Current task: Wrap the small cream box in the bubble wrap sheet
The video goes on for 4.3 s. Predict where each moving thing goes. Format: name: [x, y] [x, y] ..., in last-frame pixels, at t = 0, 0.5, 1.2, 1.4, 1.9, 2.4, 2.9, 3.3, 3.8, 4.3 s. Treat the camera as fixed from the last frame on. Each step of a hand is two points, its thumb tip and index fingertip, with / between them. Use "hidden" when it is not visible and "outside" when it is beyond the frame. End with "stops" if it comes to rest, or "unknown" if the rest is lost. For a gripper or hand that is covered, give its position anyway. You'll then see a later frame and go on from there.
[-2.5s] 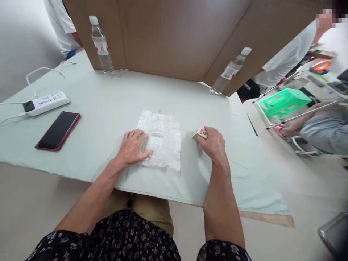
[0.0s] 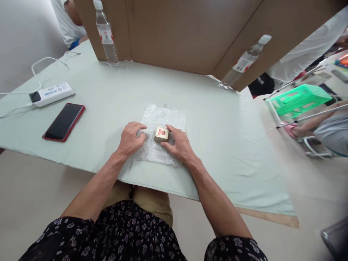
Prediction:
clear bubble wrap sheet: [162, 135] [161, 136] [164, 125] [164, 124] [163, 128] [162, 127] [161, 127] [161, 127] [161, 127] [167, 128]
left hand: [141, 134]/[147, 130] [150, 159]/[155, 148] [159, 133]/[156, 134] [161, 132]/[156, 135] [160, 135]/[154, 137] [159, 134]/[154, 136] [147, 127]/[144, 125] [145, 130]/[135, 132] [148, 134]/[141, 128] [157, 134]/[156, 129]
right hand: [163, 142]/[164, 125] [163, 141]/[162, 127] [166, 137]/[168, 131] [169, 134]/[169, 132] [169, 134]/[169, 136] [159, 142]/[158, 139] [159, 142]/[155, 138] stops

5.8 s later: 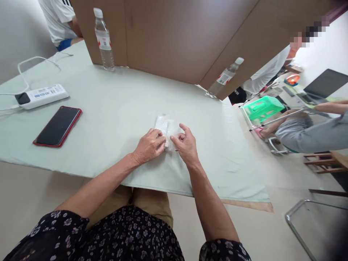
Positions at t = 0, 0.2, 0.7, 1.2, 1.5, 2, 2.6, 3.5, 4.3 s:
clear bubble wrap sheet: [167, 133] [166, 130] [164, 129] [164, 131] [166, 134] [164, 145] [164, 142] stops
left hand: [162, 142]/[165, 143] [163, 142]/[167, 138] [162, 140]/[163, 135] [160, 142]/[168, 137] [160, 142]/[166, 138] [158, 143]/[160, 139] [165, 144]/[164, 140] [163, 143]/[157, 133] [161, 143]/[162, 144]
right hand: [171, 136]/[177, 124] [166, 134]/[173, 123] [168, 143]/[165, 125] [162, 126]/[166, 124] [163, 125]/[164, 126] [166, 149]/[162, 142] [163, 140]/[163, 133] [161, 150]/[162, 139] [164, 139]/[163, 146]

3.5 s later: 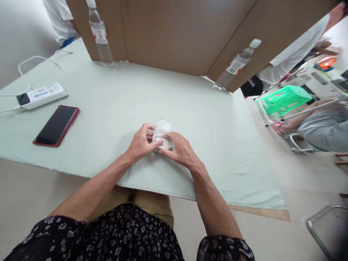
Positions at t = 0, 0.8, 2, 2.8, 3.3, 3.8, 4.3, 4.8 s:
left hand: [161, 142]/[155, 131] [159, 141]/[160, 142] [159, 141]/[159, 136] [162, 143]/[162, 134] [162, 144]/[161, 130] [158, 138]/[158, 129] [153, 135]/[155, 124] [153, 136]/[156, 124]
right hand: [159, 149]/[161, 137] [162, 138]/[161, 145] [163, 152]/[163, 143] [161, 141]/[166, 125] [160, 137]/[163, 128] [160, 136]/[158, 136] [156, 142]/[155, 135] [155, 142]/[155, 136]

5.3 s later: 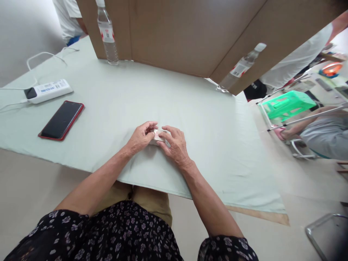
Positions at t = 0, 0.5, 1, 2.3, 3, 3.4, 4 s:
left hand: [155, 134]/[158, 124] [158, 133]/[159, 125] [157, 134]/[159, 125] [129, 116]/[134, 112] [136, 117]/[140, 116] [142, 122]/[144, 120] [154, 136]/[153, 128]
right hand: [157, 140]/[157, 135] [157, 141]/[156, 136] [158, 142]/[157, 132] [192, 122]/[186, 122] [186, 123]/[181, 124] [183, 125]/[179, 125] [171, 133]/[170, 132]

